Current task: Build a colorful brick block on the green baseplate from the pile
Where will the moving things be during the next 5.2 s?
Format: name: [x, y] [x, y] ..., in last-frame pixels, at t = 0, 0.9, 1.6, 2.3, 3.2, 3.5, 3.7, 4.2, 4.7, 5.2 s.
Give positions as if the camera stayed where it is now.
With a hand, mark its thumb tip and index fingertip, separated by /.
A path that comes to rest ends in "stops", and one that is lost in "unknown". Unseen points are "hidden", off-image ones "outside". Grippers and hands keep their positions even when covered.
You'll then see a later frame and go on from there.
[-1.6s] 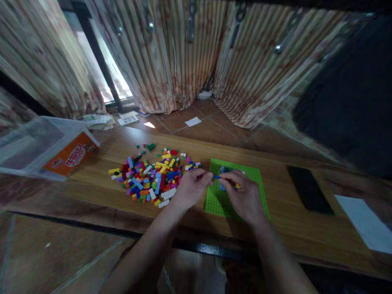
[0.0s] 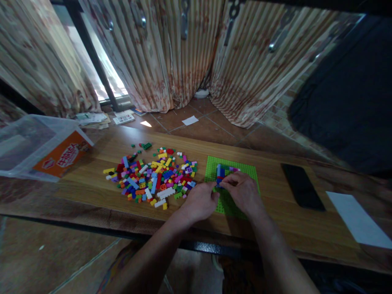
light blue brick: hidden hidden hidden [190, 184] [225, 183] stops
left hand: [217, 194]/[220, 193] [220, 196]/[221, 186] [204, 184]/[209, 184] [176, 164]/[179, 164] [186, 170]/[190, 169] unknown
right hand: [221, 181]/[222, 185] [239, 170]/[237, 173] [233, 168]/[232, 168] [192, 188]/[187, 185] [228, 185]/[224, 184] [228, 183]/[226, 181] [231, 179]/[230, 179] [230, 177]/[241, 168] [226, 178]/[239, 170] [254, 166]/[252, 167]

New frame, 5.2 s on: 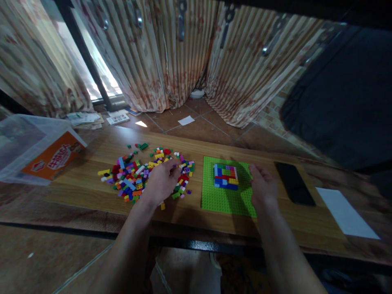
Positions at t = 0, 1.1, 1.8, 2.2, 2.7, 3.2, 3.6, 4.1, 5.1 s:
small yellow brick: hidden hidden [195, 179] [195, 176] [196, 176] [222, 175] [229, 182] stops
left hand: [181, 170]/[184, 168] [176, 168]/[179, 168] [183, 172]/[187, 170] [195, 176]/[202, 178] [197, 176]/[202, 178] [199, 179]/[203, 178] stops
right hand: [250, 165]/[248, 166] [190, 177]/[188, 175] [197, 181]/[192, 178] [198, 180]/[193, 176] [199, 181]/[194, 175] [222, 178]/[220, 175] [229, 183]/[227, 182] [229, 182]/[229, 178] [228, 178]/[235, 171]

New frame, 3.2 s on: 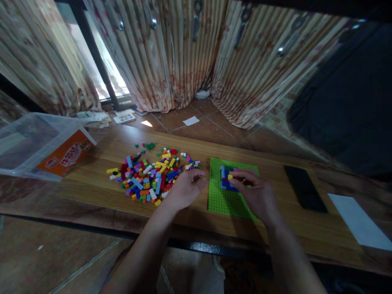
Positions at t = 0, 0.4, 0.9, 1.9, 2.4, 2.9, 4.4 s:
small yellow brick: [230, 177] [237, 184] stops
left hand: [207, 180]/[210, 180] [208, 180]/[210, 183] [207, 181]/[209, 181] [206, 181]/[208, 181] [203, 179]/[204, 178] [168, 164]/[170, 162] [151, 160]/[152, 156]
right hand: [230, 180]/[227, 177] [236, 186]/[234, 184] [236, 184]/[236, 180] [235, 180]/[242, 174] [244, 173]/[244, 174] [247, 169]/[244, 168] [163, 210]/[161, 205]

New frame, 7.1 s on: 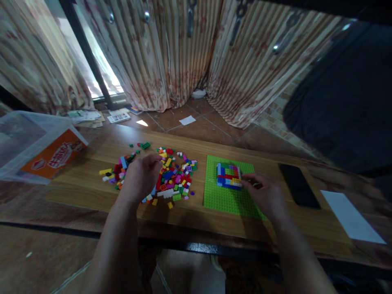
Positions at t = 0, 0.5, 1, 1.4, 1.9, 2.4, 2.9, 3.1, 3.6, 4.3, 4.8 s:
short white brick: [239, 182] [237, 184] [232, 190] [229, 195] stops
long red brick: [147, 184] [147, 184] [147, 184] [147, 184] [147, 184] [147, 184] [147, 184] [147, 184] [147, 184] [147, 184] [150, 175]
left hand: [161, 164]/[163, 162] [162, 163]/[163, 162] [164, 163]/[166, 161] [164, 163]/[165, 163] [159, 163]/[160, 162] [137, 158]/[139, 154] [142, 159]/[144, 156] [143, 160]/[145, 156] [147, 161]/[147, 157] [150, 184]/[162, 171] [159, 181]/[159, 170]
right hand: [242, 180]/[242, 178] [237, 178]/[242, 184] [237, 179]/[241, 186] [253, 170]/[250, 175] [225, 178]/[224, 167] [218, 185]/[219, 174] [168, 202]/[165, 197] [167, 200]/[164, 197] [166, 193]/[162, 190] [170, 190]/[165, 188] [171, 189]/[166, 187]

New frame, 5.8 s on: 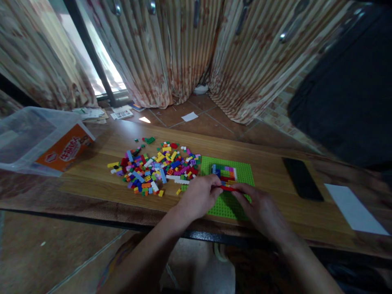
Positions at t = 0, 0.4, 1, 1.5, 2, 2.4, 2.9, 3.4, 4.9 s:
white brick: [154, 186] [154, 186] [154, 186] [154, 186] [154, 186] [154, 186] [154, 186] [154, 186] [218, 184]
left hand: [220, 189]/[222, 191] [220, 192]/[222, 191] [223, 200]/[227, 186] [223, 199]/[226, 186] [222, 198]/[225, 186] [218, 191]/[221, 179] [160, 147]/[161, 144] [118, 142]/[118, 141] [211, 185]/[214, 188]
right hand: [234, 193]/[229, 189] [237, 191]/[235, 191] [235, 189]/[236, 189] [234, 185]/[237, 187] [233, 186]/[236, 187] [240, 178]/[240, 184] [233, 170]/[229, 175] [181, 189]/[179, 187] [225, 174]/[223, 177]

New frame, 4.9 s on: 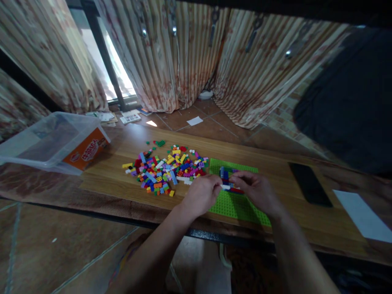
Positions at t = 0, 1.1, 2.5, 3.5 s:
left hand: [220, 187]/[223, 190] [220, 186]/[222, 186] [197, 164]/[200, 163] [192, 254]/[200, 243]
right hand: [234, 176]/[231, 179] [229, 184]/[241, 171] [214, 180]/[221, 164] unknown

